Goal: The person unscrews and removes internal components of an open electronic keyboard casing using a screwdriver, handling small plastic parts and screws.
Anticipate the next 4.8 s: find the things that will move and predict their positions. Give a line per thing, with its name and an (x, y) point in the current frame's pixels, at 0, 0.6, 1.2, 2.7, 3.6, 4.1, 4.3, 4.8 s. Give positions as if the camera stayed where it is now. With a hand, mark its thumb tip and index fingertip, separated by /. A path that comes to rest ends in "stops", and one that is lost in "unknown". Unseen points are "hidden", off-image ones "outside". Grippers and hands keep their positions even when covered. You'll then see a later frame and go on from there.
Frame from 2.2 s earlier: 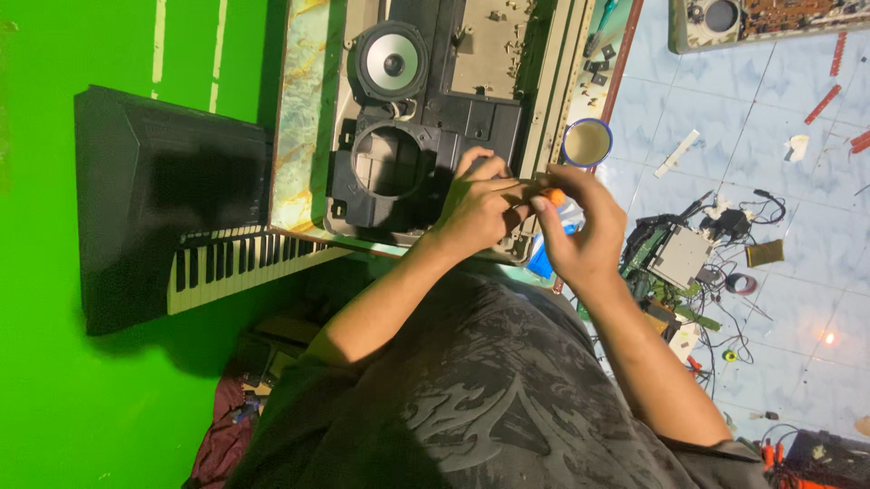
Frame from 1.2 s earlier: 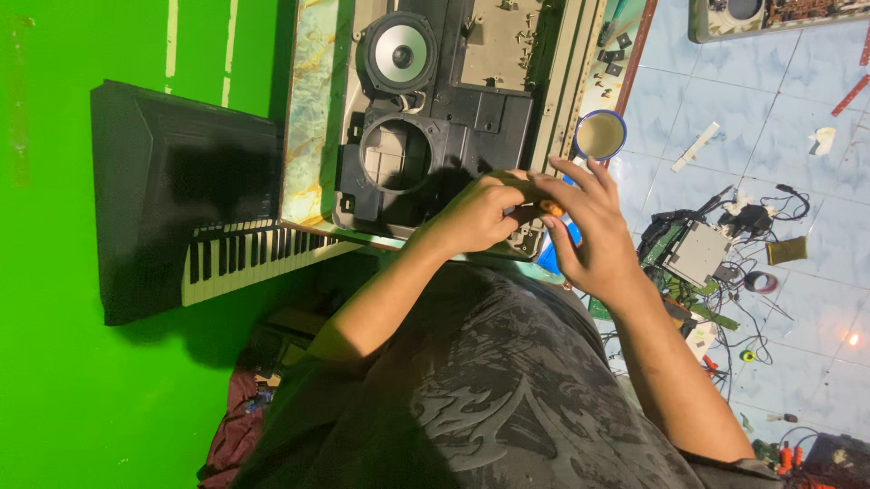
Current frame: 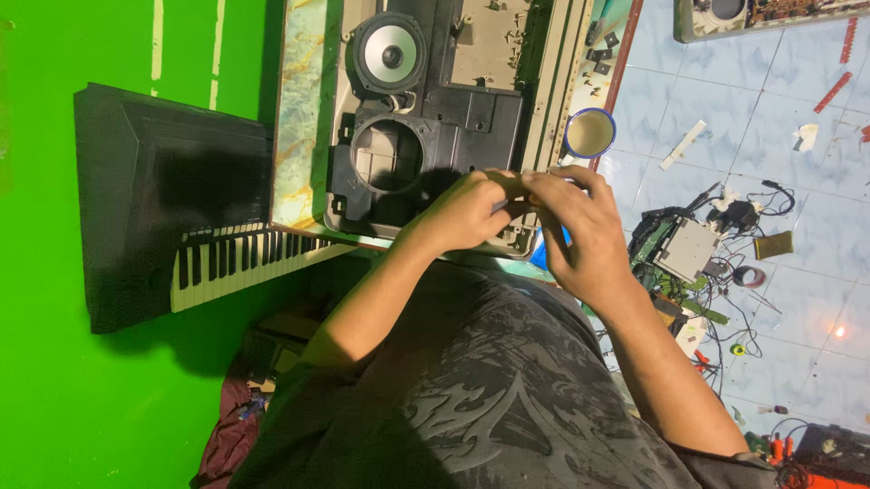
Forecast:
left hand: (515, 213)/(533, 200) (523, 207)/(540, 193) (517, 218)/(531, 198) (523, 222)/(544, 203) (531, 214)/(532, 187) (535, 218)/(543, 199) (531, 208)/(544, 190) (531, 211)/(545, 181)
right hand: (541, 211)/(528, 178) (536, 201)/(560, 178) (522, 222)/(542, 189) (542, 219)/(547, 183) (531, 216)/(544, 186) (542, 216)/(537, 183) (537, 217)/(562, 176) (546, 212)/(563, 191)

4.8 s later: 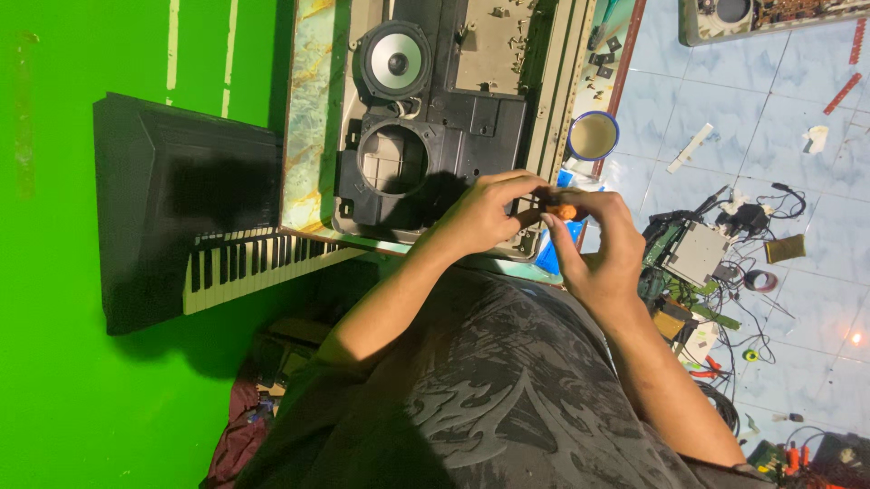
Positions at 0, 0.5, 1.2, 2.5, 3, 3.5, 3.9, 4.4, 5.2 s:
orange and black screwdriver: (553, 209) (554, 211) (583, 204) (557, 109) (549, 122) (550, 164) (539, 207) (533, 264) (538, 260)
left hand: (534, 214)/(548, 185) (530, 222)/(547, 195) (502, 202)/(504, 168) (520, 52)/(521, 39) (517, 41)/(524, 36) (512, 122)/(526, 99) (495, 193)/(507, 181) (467, 227)/(490, 210) (468, 235)/(475, 212)
right hand: (548, 215)/(565, 194) (549, 222)/(555, 190) (587, 211)/(602, 190) (544, 100)/(548, 75) (543, 106)/(548, 75) (532, 147)/(530, 132) (531, 212)/(569, 185) (535, 268)/(557, 257) (540, 267)/(555, 256)

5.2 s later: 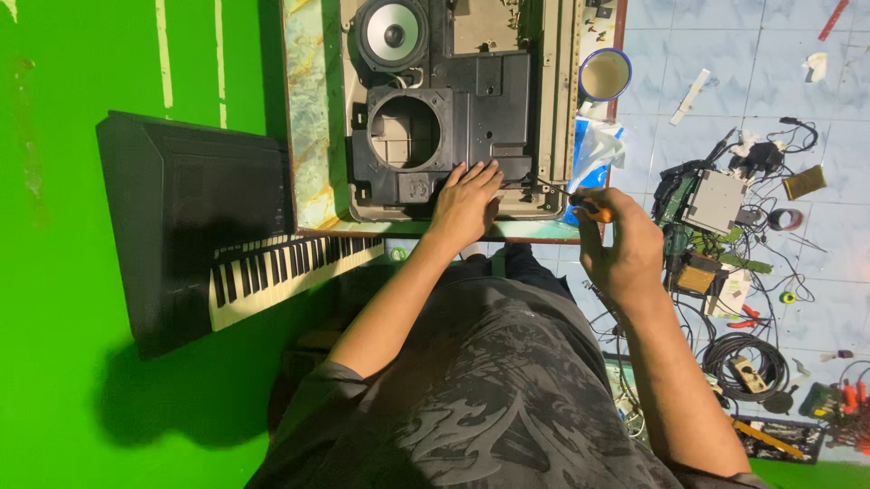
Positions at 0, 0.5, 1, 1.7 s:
orange and black screwdriver: (576, 202) (580, 197) (582, 195) (541, 194)
left hand: (493, 201)/(498, 175) (494, 202)/(501, 175) (483, 214)/(486, 204) (460, 205)/(473, 173)
right hand: (578, 211)/(595, 193) (583, 209)/(598, 189) (584, 205)/(602, 183) (549, 206)/(561, 184)

